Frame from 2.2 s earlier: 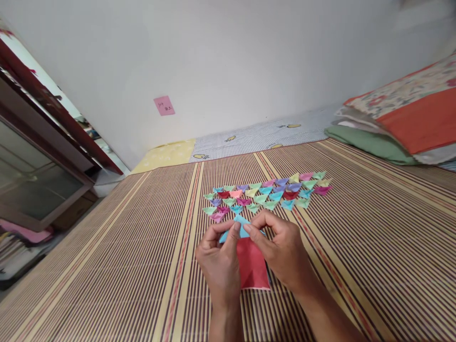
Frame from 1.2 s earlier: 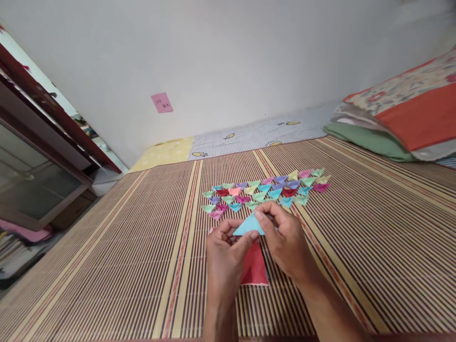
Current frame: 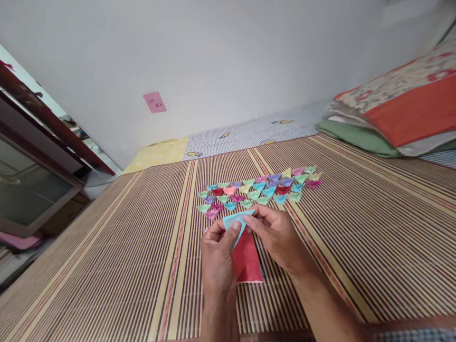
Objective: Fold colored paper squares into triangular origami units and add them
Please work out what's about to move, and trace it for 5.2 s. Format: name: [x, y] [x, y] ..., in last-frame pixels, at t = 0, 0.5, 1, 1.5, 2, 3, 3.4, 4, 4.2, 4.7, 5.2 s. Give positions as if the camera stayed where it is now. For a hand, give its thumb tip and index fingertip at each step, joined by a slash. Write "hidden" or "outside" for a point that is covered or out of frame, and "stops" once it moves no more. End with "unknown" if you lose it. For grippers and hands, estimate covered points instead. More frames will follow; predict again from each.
light blue folded origami paper: [237, 225] [235, 223] [228, 220] [219, 219] [233, 221] [241, 231] [242, 234] [235, 224] [231, 221] [228, 222] [226, 223]
left hand: [241, 221]/[238, 224] [236, 219]/[233, 227] [227, 218]/[221, 223] [219, 215]/[218, 220] [226, 217]/[228, 212] [229, 215]/[242, 222] [236, 218]/[239, 226] [228, 213]/[234, 212] [221, 212]/[229, 209] [220, 213]/[227, 211] [220, 213]/[220, 205]
right hand: [242, 217]/[245, 225] [258, 204]/[253, 216] [232, 230]/[242, 244] [235, 248]/[241, 258] [238, 223]/[239, 227] [241, 222]/[231, 225] [240, 219]/[231, 221] [249, 214]/[242, 211] [243, 217]/[246, 229] [238, 220]/[244, 234] [236, 220]/[238, 230]

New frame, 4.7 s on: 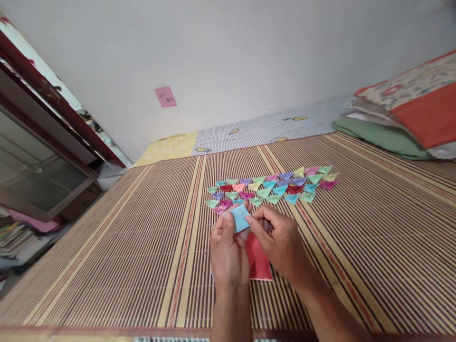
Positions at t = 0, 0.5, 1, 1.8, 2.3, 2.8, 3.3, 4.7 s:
light blue folded origami paper: [240, 218] [237, 218] [236, 218] [238, 217] [237, 212] [233, 213] [242, 219] [258, 229]
left hand: [232, 208]/[238, 206] [231, 208]/[231, 200] [231, 213]/[228, 199] [234, 208]/[231, 198] [244, 211]/[241, 206] [240, 212]/[238, 208] [248, 214]/[249, 216] [273, 225]/[270, 239]
right hand: [249, 216]/[255, 231] [247, 216]/[249, 227] [247, 220]/[252, 226] [246, 219]/[249, 217] [247, 215]/[250, 220] [241, 217]/[246, 225] [251, 214]/[250, 207] [257, 214]/[257, 221]

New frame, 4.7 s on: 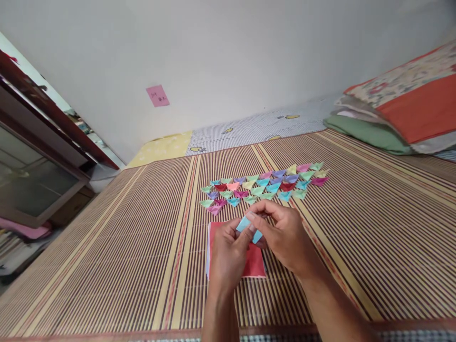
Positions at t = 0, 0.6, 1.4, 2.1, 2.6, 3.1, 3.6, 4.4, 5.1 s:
light blue folded origami paper: [249, 228] [256, 227] [244, 226] [229, 216] [231, 216] [231, 217] [235, 220] [234, 224] [245, 214]
left hand: [264, 223]/[261, 237] [254, 223]/[246, 218] [244, 217]/[230, 215] [225, 211]/[220, 218] [224, 211]/[222, 217] [225, 211]/[221, 217] [224, 211]/[225, 218] [223, 211]/[227, 219] [239, 216]/[239, 210]
right hand: [248, 213]/[249, 220] [252, 208]/[253, 215] [245, 217]/[249, 225] [241, 213]/[246, 222] [239, 215]/[243, 220] [239, 217]/[243, 220] [239, 215]/[246, 217] [233, 232]/[243, 228] [244, 214]/[243, 210]

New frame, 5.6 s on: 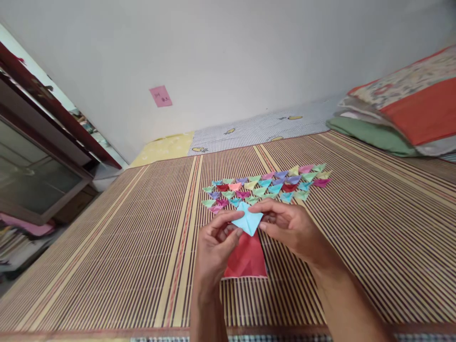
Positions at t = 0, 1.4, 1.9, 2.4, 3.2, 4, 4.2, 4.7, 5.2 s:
light blue folded origami paper: [247, 219] [247, 221] [249, 225] [249, 226] [246, 228] [245, 231] [248, 234] [254, 228] [251, 222]
left hand: [245, 228]/[244, 214] [242, 215]/[237, 215] [242, 216]/[240, 218] [241, 215]/[236, 214] [240, 213]/[236, 211] [240, 216]/[235, 216] [245, 220]/[241, 220] [244, 217]/[242, 223] [242, 216]/[239, 220]
right hand: [258, 224]/[248, 210] [251, 211]/[254, 222] [248, 213]/[252, 221] [248, 213]/[251, 219] [246, 215]/[249, 219] [247, 219]/[253, 230] [250, 222]/[254, 232] [247, 221]/[254, 228] [244, 223]/[250, 227]

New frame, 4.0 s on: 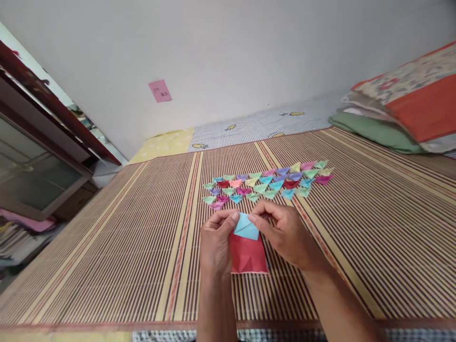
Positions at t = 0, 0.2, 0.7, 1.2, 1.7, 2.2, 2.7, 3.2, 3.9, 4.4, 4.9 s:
light blue folded origami paper: [247, 227] [250, 230] [256, 224] [253, 218] [245, 205] [247, 210] [248, 209] [244, 208] [248, 204] [246, 207] [243, 211]
left hand: [242, 212]/[236, 212] [247, 217]/[243, 216] [247, 213]/[244, 219] [244, 212]/[241, 216] [254, 217]/[248, 220] [243, 212]/[238, 205] [243, 216]/[247, 215] [241, 216]/[237, 201] [241, 215]/[248, 202] [239, 211]/[243, 206] [238, 210]/[235, 206]
right hand: [249, 215]/[255, 227] [252, 218]/[256, 229] [249, 217]/[256, 225] [246, 220]/[252, 223] [257, 205]/[260, 216] [251, 212]/[252, 218] [257, 213]/[255, 214] [256, 212]/[252, 215] [254, 209]/[252, 212] [250, 209]/[253, 218] [248, 210]/[253, 219]

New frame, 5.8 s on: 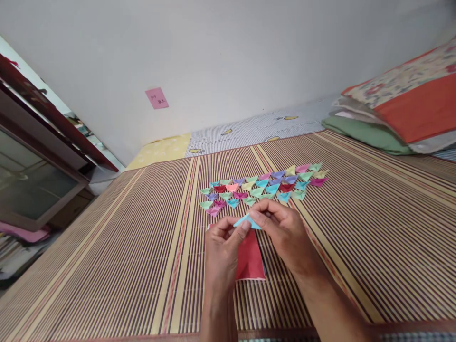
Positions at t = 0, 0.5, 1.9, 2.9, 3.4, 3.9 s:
light blue folded origami paper: [248, 222] [231, 220] [246, 247] hidden hidden hidden
left hand: [251, 220]/[249, 227] [236, 216]/[233, 224] [246, 250]/[246, 253] unknown
right hand: [250, 212]/[251, 222] [243, 219]/[244, 229] [257, 240]/[264, 265] unknown

